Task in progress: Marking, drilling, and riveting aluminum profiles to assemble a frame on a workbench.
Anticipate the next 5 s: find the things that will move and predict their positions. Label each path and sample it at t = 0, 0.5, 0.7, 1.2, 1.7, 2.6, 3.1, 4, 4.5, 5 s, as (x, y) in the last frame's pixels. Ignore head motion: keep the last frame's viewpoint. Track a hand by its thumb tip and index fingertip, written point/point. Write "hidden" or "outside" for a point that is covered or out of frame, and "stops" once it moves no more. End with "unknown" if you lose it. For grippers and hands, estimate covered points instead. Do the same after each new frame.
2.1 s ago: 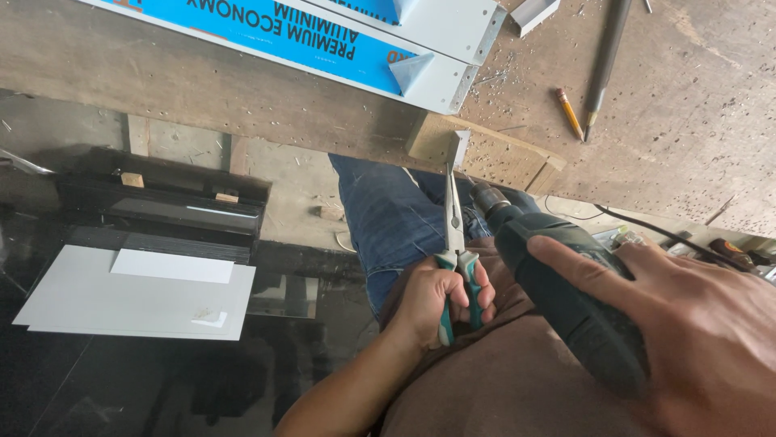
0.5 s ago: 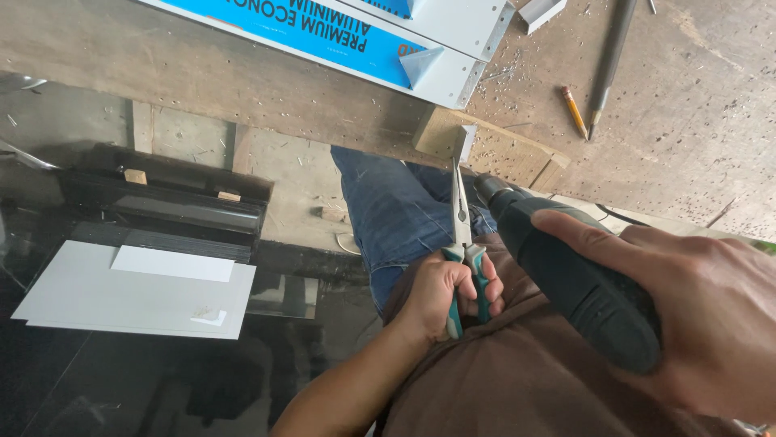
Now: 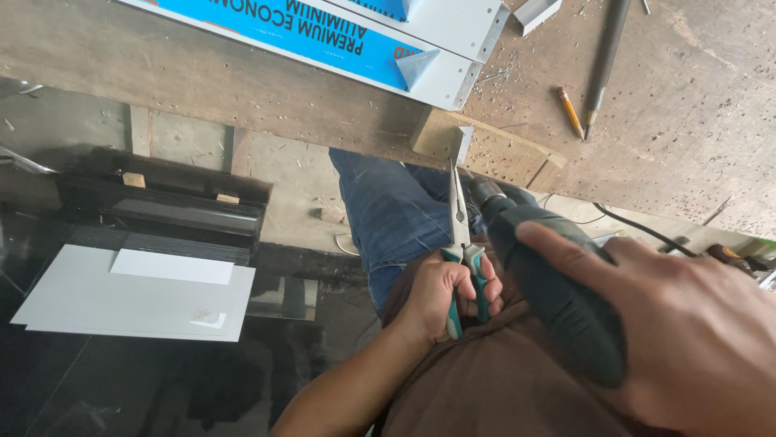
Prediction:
dark green electric drill: (552, 279) (550, 276) (549, 274) (554, 262) (571, 272) outside outside (764, 173) outside outside
teal-handled needle-nose pliers: (460, 231) (461, 231) (460, 230) (458, 231) (463, 235) (537, 152) (531, 105) outside outside outside
small aluminum angle bracket: (462, 144) (459, 142) (457, 141) (451, 142) (451, 138) (603, 68) (608, 61) outside outside outside
left hand: (470, 292)/(486, 279) (472, 291)/(487, 277) (473, 290)/(487, 277) (469, 292)/(484, 277) (473, 289)/(488, 276) (513, 200)/(501, 214) (472, 168)/(466, 174) outside outside unknown
right hand: (556, 356)/(522, 221) (565, 353)/(515, 222) (567, 355)/(512, 225) (561, 336)/(517, 208) (582, 329)/(537, 238) (689, 193)/outside (745, 145)/outside (669, 204)/outside outside outside

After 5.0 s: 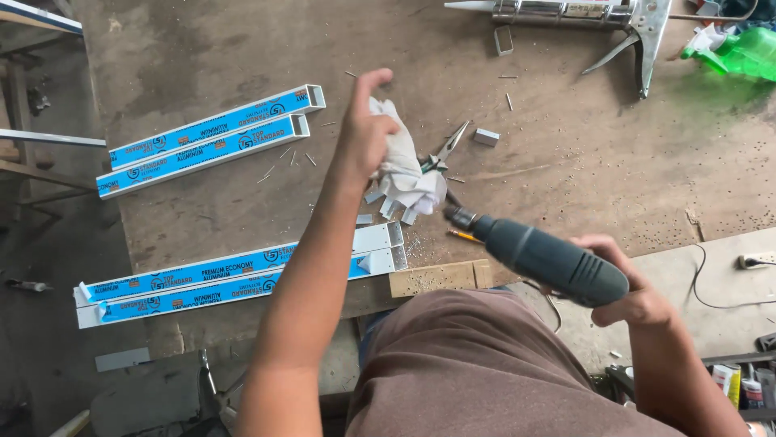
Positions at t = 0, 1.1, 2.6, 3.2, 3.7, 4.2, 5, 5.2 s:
dark green electric drill: (546, 260) (536, 278) (659, 174) (658, 173) (637, 184) stops
small aluminum angle bracket: (486, 137) (486, 137) (486, 137) (486, 137) (490, 135) (446, 173) (376, 233) (378, 239)
crumpled white rag: (403, 168) (420, 189) (398, 276) (546, 166) (533, 178) stops
left hand: (389, 131)/(390, 76) (298, 149)/(307, 115) (398, 273)/(399, 284) (552, 177)/(566, 167) (366, 230)/(365, 211) (299, 256)/(293, 240) (278, 256)/(273, 244) (278, 255)/(273, 243)
right hand: (599, 324)/(573, 249) (590, 341)/(555, 258) (627, 225)/(659, 169) (616, 214)/(653, 158) (495, 153)/(494, 123) (495, 147)/(487, 144) (366, 240)/(365, 218) (331, 284)/(329, 277)

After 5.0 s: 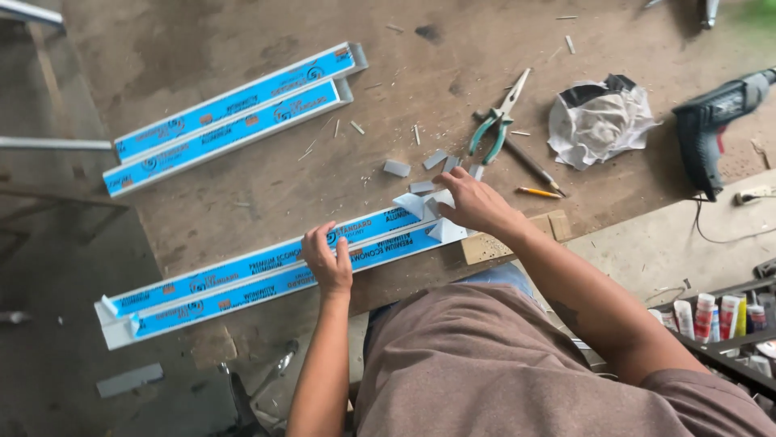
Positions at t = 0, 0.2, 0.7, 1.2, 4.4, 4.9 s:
small aluminum angle bracket: (441, 200) (450, 215) stops
orange cup of rivets: hidden hidden hidden hidden outside (493, 57)
left hand: (341, 237)/(334, 224) (341, 235)/(333, 223) (397, 196)/(392, 186) (410, 198)/(402, 190) unknown
right hand: (442, 207)/(436, 183) (462, 247)/(460, 240) (705, 204)/(732, 204) outside (578, 11)/(583, 10) (521, 84)/(520, 86)

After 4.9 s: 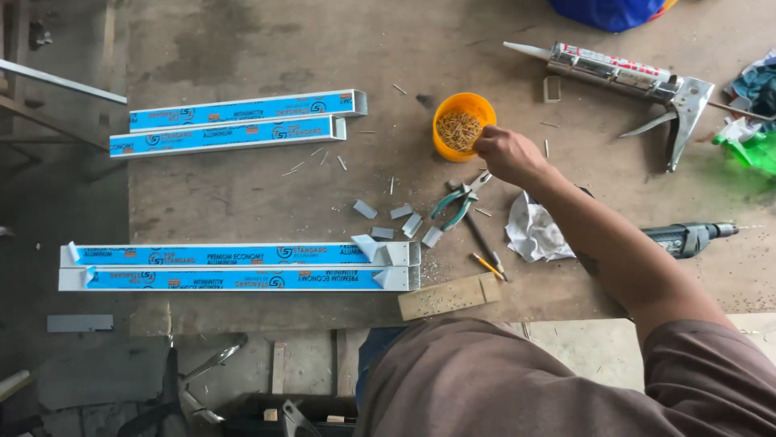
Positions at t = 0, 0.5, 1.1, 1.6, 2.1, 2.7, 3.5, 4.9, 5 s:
hand rivet gun with green grip: hidden (209, 364) (344, 281) (320, 309) (325, 303) (314, 307) (305, 306) (511, 318) (524, 322)
blind rivet: hidden hidden hidden hidden (465, 112) (344, 197) (286, 265) hidden hidden
right hand: (484, 156)/(483, 157) (453, 135)/(456, 127) (470, 121)/(463, 122) (459, 137)/(467, 123) (472, 110)/(467, 111) (354, 196)/(346, 189) (306, 248)/(301, 254) (484, 348)/(487, 294) (495, 355)/(497, 301)

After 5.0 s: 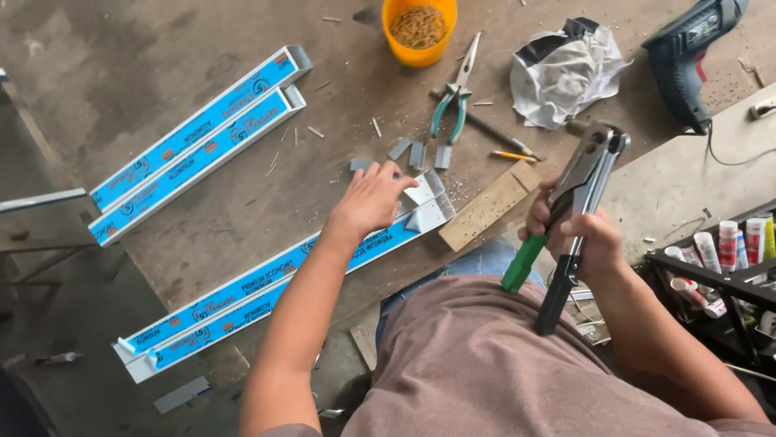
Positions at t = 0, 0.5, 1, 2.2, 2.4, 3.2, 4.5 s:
hand rivet gun with green grip: (582, 188) (587, 177) (542, 234) (470, 236) (468, 231) (471, 210) (459, 205)
blind rivet: hidden (560, 123) (529, 187) (454, 192) (449, 190) (438, 179) (425, 184)
left hand: (397, 204)/(413, 188) (418, 174)/(420, 175) (431, 182)/(438, 184) (434, 178)/(432, 185) (434, 176)/(432, 185) (426, 177)/(436, 188) (426, 178)/(420, 190)
right hand: (566, 237)/(542, 183) (578, 228)/(552, 186) (529, 272)/(515, 239) (455, 270)/(447, 241) (454, 265)/(444, 238) (471, 230)/(452, 224) (458, 221)/(444, 226)

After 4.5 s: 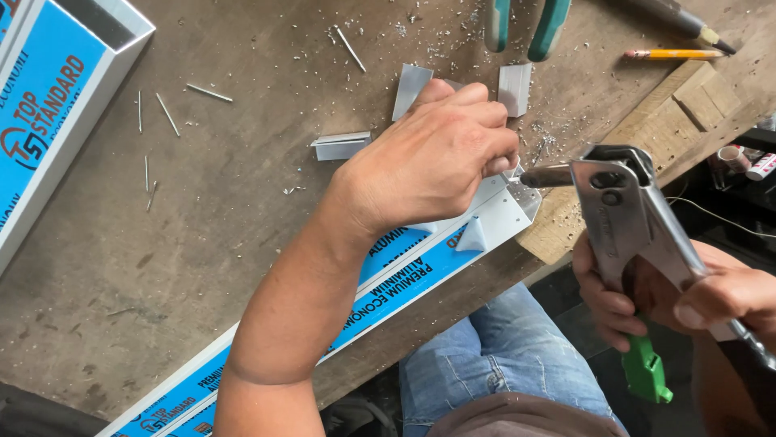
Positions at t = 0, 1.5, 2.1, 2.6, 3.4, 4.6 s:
hand rivet gun with green grip: (637, 237) (633, 242) (666, 282) (623, 274) (592, 261) (587, 236)
blind rivet: (515, 178) hidden (571, 203) (522, 188) hidden hidden
left hand: (503, 153)/(491, 179) (542, 162)/(485, 175) (549, 160)/(472, 182) (532, 144)/(471, 183) (555, 159)/(462, 185) (534, 161)/(481, 197)
right hand: (678, 311)/(581, 275) (663, 316)/(575, 275) (657, 351)/(590, 267) (628, 361)/(577, 314) (609, 342)/(562, 283) (547, 253)/(602, 290)

